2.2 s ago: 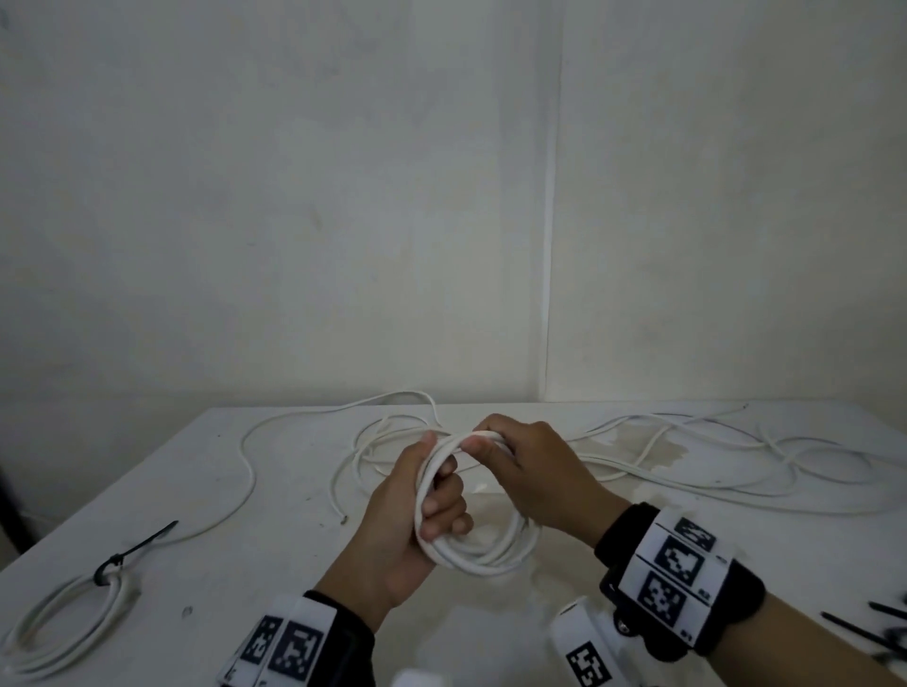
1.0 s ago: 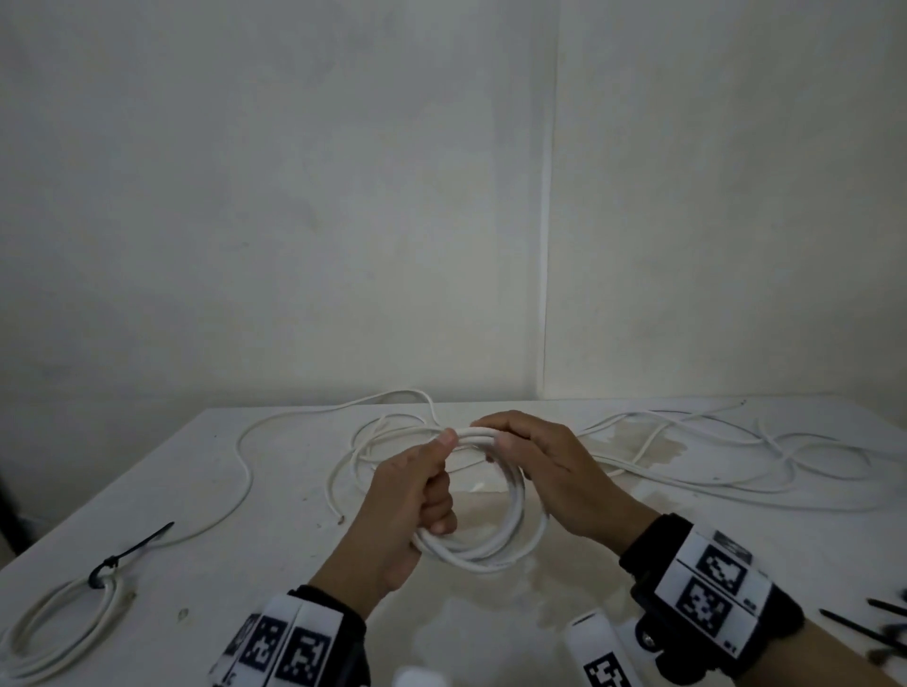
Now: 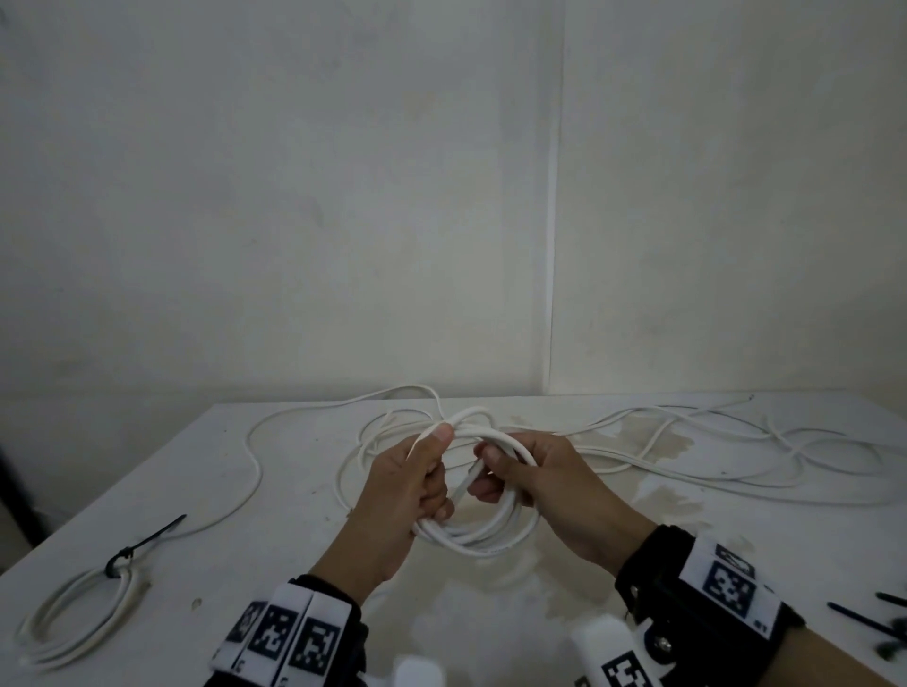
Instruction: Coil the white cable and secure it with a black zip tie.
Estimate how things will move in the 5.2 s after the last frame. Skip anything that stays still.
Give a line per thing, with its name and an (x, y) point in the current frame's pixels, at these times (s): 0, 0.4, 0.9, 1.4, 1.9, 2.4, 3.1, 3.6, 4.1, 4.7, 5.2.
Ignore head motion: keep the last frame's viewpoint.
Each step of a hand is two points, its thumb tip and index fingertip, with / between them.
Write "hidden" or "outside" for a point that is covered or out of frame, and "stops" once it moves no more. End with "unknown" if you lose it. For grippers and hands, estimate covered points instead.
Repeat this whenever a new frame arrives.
coiled white cable: (475, 486) (479, 494) (458, 478) (457, 487) (482, 533) (487, 509) (504, 507) (525, 509) (560, 508) (659, 541) (722, 538)
left hand: (449, 426)/(431, 469) (448, 429)/(431, 473) (420, 420)/(408, 464) (422, 425)/(407, 470) (452, 450)/(472, 496) (439, 427)/(452, 482) (472, 435)/(474, 479) (502, 431)/(495, 478) (519, 436)/(522, 485) (615, 432)/(643, 503) (670, 444)/(690, 493)
right hand: (480, 449)/(472, 461) (474, 485)/(491, 490) (477, 482)/(484, 451) (495, 490)/(480, 460) (474, 485)/(475, 487) (475, 443)/(469, 446) (495, 439)/(481, 405) (524, 435)/(500, 406) (566, 439)/(543, 421) (658, 466)/(637, 451) (733, 460)/(697, 442)

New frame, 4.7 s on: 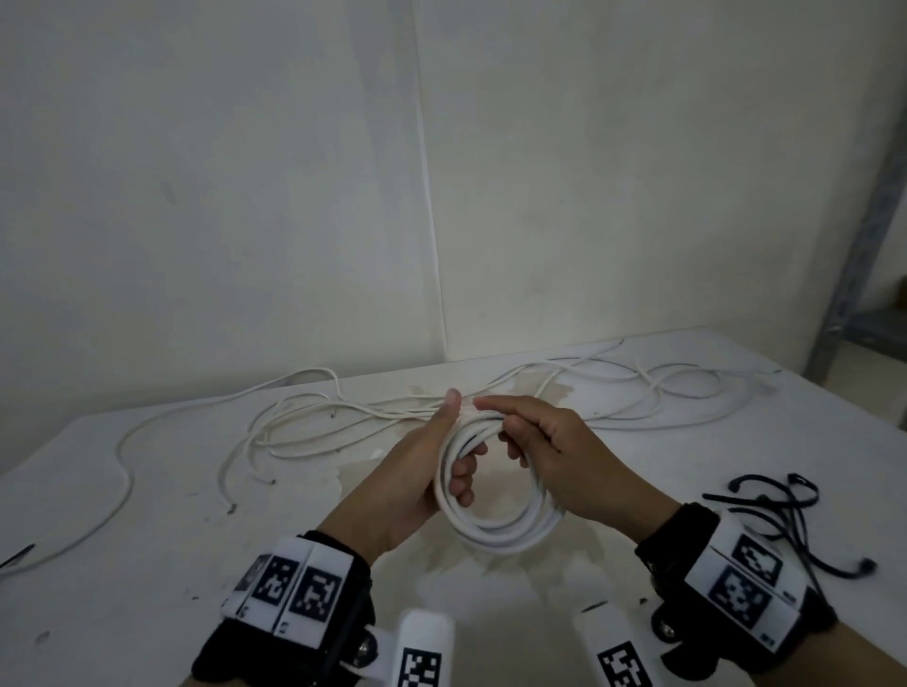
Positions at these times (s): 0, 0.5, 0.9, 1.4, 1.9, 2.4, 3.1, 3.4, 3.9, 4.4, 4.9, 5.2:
coiled white cable: (497, 483) (555, 470) (556, 468) (612, 493) (647, 501) (626, 494) (509, 475) (480, 482) (476, 487) (478, 490) (473, 491) (471, 486)
black zip tie: hidden hidden hidden hidden (776, 504) (754, 493) (547, 471) (504, 471) (489, 463) (471, 470) (470, 490) (461, 469)
left hand: (459, 388)/(484, 451) (515, 392)/(528, 435) (548, 423)/(542, 417) (603, 439)/(600, 445) (632, 450)/(617, 466) (611, 443)/(600, 457) (498, 430)/(495, 443) (480, 439)/(472, 451) (481, 447)/(472, 447) (467, 441)/(470, 415) (463, 439)/(468, 418) (456, 434)/(462, 415)
right hand: (498, 414)/(471, 403) (561, 399)/(531, 387) (558, 397)/(535, 396) (620, 418)/(592, 404) (785, 518)/(788, 517) (750, 505)/(768, 505) (551, 479)/(557, 463) (504, 466)/(515, 451) (482, 459)/(519, 461) (488, 471)/(474, 466) (495, 525)/(451, 518) (481, 518)/(458, 509)

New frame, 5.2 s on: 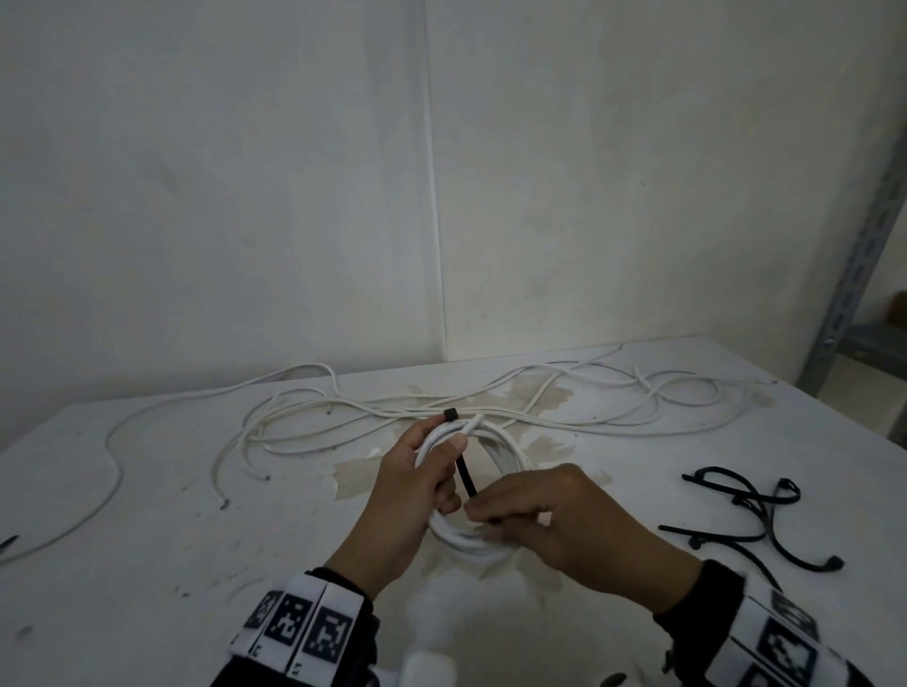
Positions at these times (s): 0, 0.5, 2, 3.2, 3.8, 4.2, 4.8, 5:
coiled white cable: (473, 489) (488, 499) (486, 489) (476, 516) (450, 527) (425, 527) (324, 510) (302, 497)
black zip tie: (465, 472) (482, 451) (468, 444) (470, 418) (454, 421) (432, 420) (304, 410) (292, 405)
left hand: (460, 436)/(466, 417) (472, 441)/(477, 424) (448, 417)/(470, 415) (462, 435)/(476, 442) (449, 445)/(462, 458) (423, 443)/(434, 454) (297, 424)/(323, 445) (251, 444)/(293, 453)
right hand: (484, 522)/(461, 512) (481, 455)/(478, 458) (476, 448)/(502, 437) (466, 370)/(463, 389) (431, 387)/(453, 416) (416, 394)/(421, 414) (324, 418)/(313, 453) (314, 415)/(300, 449)

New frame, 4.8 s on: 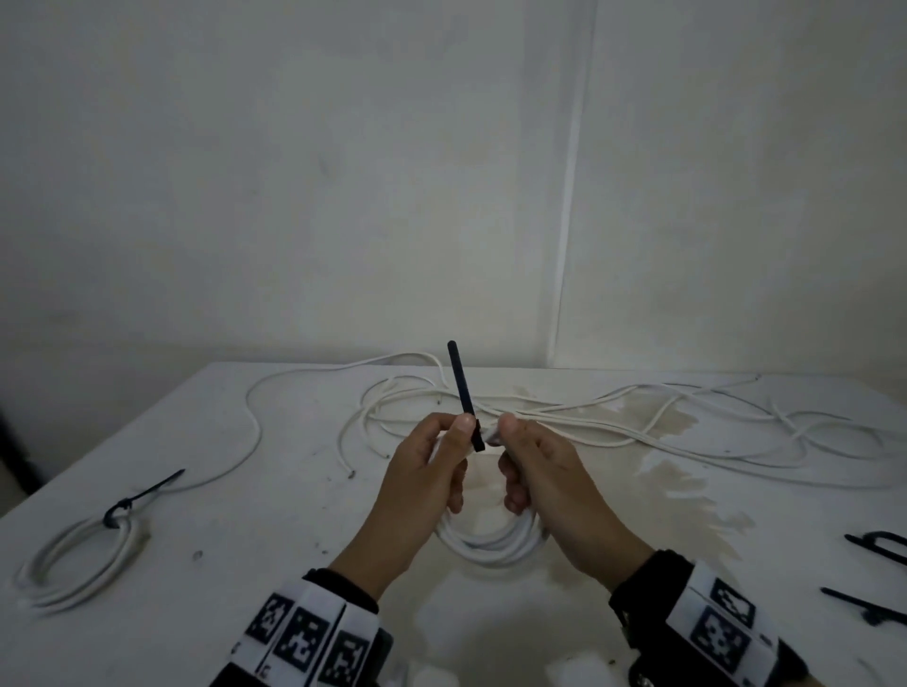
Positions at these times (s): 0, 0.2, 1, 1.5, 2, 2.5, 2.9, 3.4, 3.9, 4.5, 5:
coiled white cable: (490, 501) (467, 484) (389, 499) (297, 524) (133, 571) (130, 572) (103, 567) stops
black zip tie: (466, 399) (451, 393) (381, 411) (300, 434) (160, 485) (158, 496) (154, 495) stops
long white cable: hidden hidden hidden (505, 416) (505, 416) (505, 416) (505, 416) (505, 416) (509, 420) (517, 411) (488, 393)
left hand: (465, 413)/(483, 436) (416, 424)/(452, 440) (344, 458)/(363, 477) (253, 473)/(257, 509) (95, 519)/(77, 562) (110, 505)/(103, 520) (248, 450)/(244, 440) (348, 449)/(329, 448) (386, 429)/(361, 434) (354, 395)/(352, 401) (334, 359)/(353, 358)
right hand: (501, 411)/(478, 443) (481, 407)/(465, 437) (403, 425)/(384, 425) (357, 449)/(366, 413) (351, 462)/(365, 456) (368, 468)/(383, 459) (410, 478)/(423, 457) (506, 425)/(513, 408) (524, 427)/(515, 425) (538, 433)/(527, 435) (554, 425)/(551, 415)

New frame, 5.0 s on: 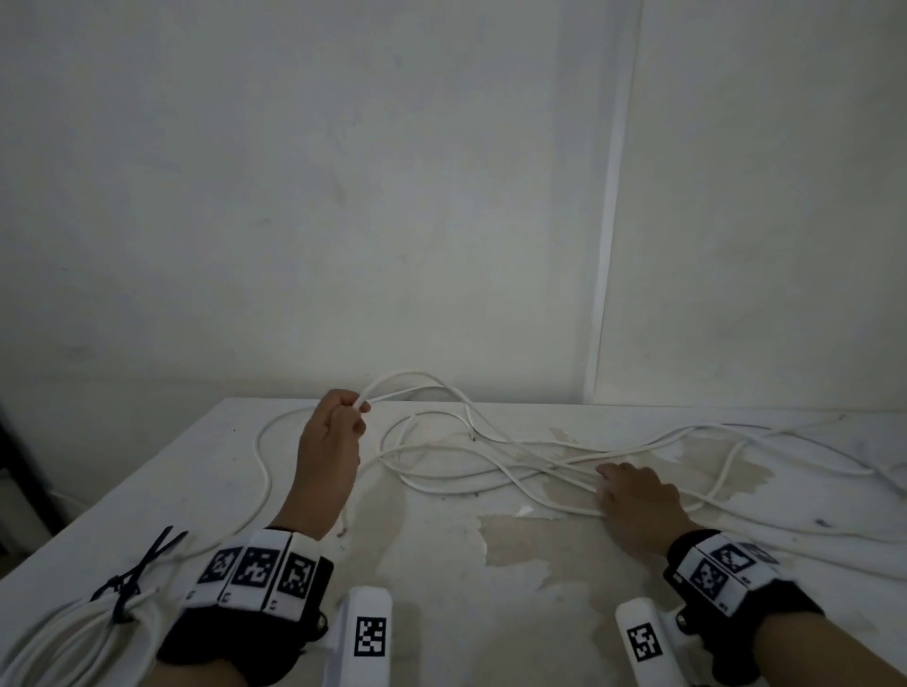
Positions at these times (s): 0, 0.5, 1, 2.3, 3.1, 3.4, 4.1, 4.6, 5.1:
long white cable: (524, 450) (489, 438) (506, 474) (507, 553) (523, 557) (520, 553) (553, 566) (557, 580) (549, 569)
left hand: (345, 415)/(366, 415) (366, 410)/(394, 418) (447, 421)/(465, 422) (493, 476)/(503, 529) (494, 465)/(506, 524) (499, 479)/(502, 504) (487, 508)/(513, 522) (547, 545)/(537, 543) (525, 521)/(507, 521)
right hand: (601, 482)/(595, 467) (644, 459)/(579, 422) (518, 451)/(509, 458) (522, 459)/(508, 479) (544, 459)/(532, 489) (552, 474)/(539, 490) (550, 483)/(552, 510) (555, 488)/(563, 518) (557, 483)/(573, 522)

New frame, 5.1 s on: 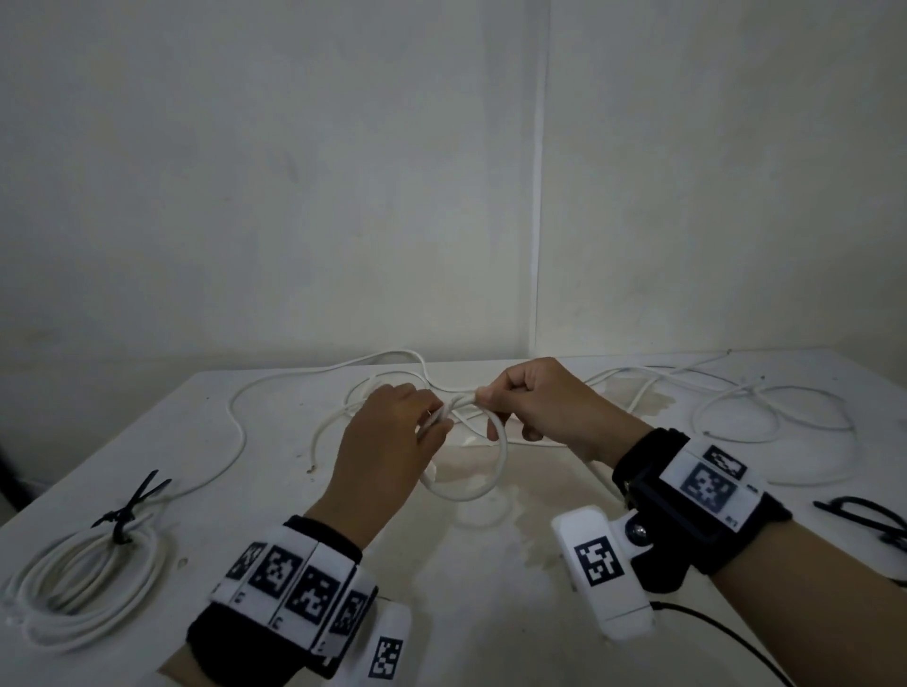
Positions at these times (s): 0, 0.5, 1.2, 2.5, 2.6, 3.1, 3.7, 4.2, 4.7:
long white cable: (465, 448) (482, 445) (435, 410) (429, 433) (437, 439) (459, 440) (467, 435) (432, 415) (346, 379)
left hand: (451, 422)/(438, 424) (466, 398)/(468, 431) (401, 374)/(412, 407) (423, 398)/(437, 414) (429, 402)/(443, 425) (431, 379)/(432, 419) (442, 376)/(446, 420) (399, 368)/(400, 399) (297, 341)/(305, 370)
right hand: (472, 388)/(482, 414) (488, 382)/(498, 403) (520, 368)/(511, 371) (418, 424)/(433, 412) (425, 409)/(438, 400) (450, 377)/(452, 403) (450, 372)/(454, 393) (495, 372)/(471, 369) (488, 418)/(472, 405)

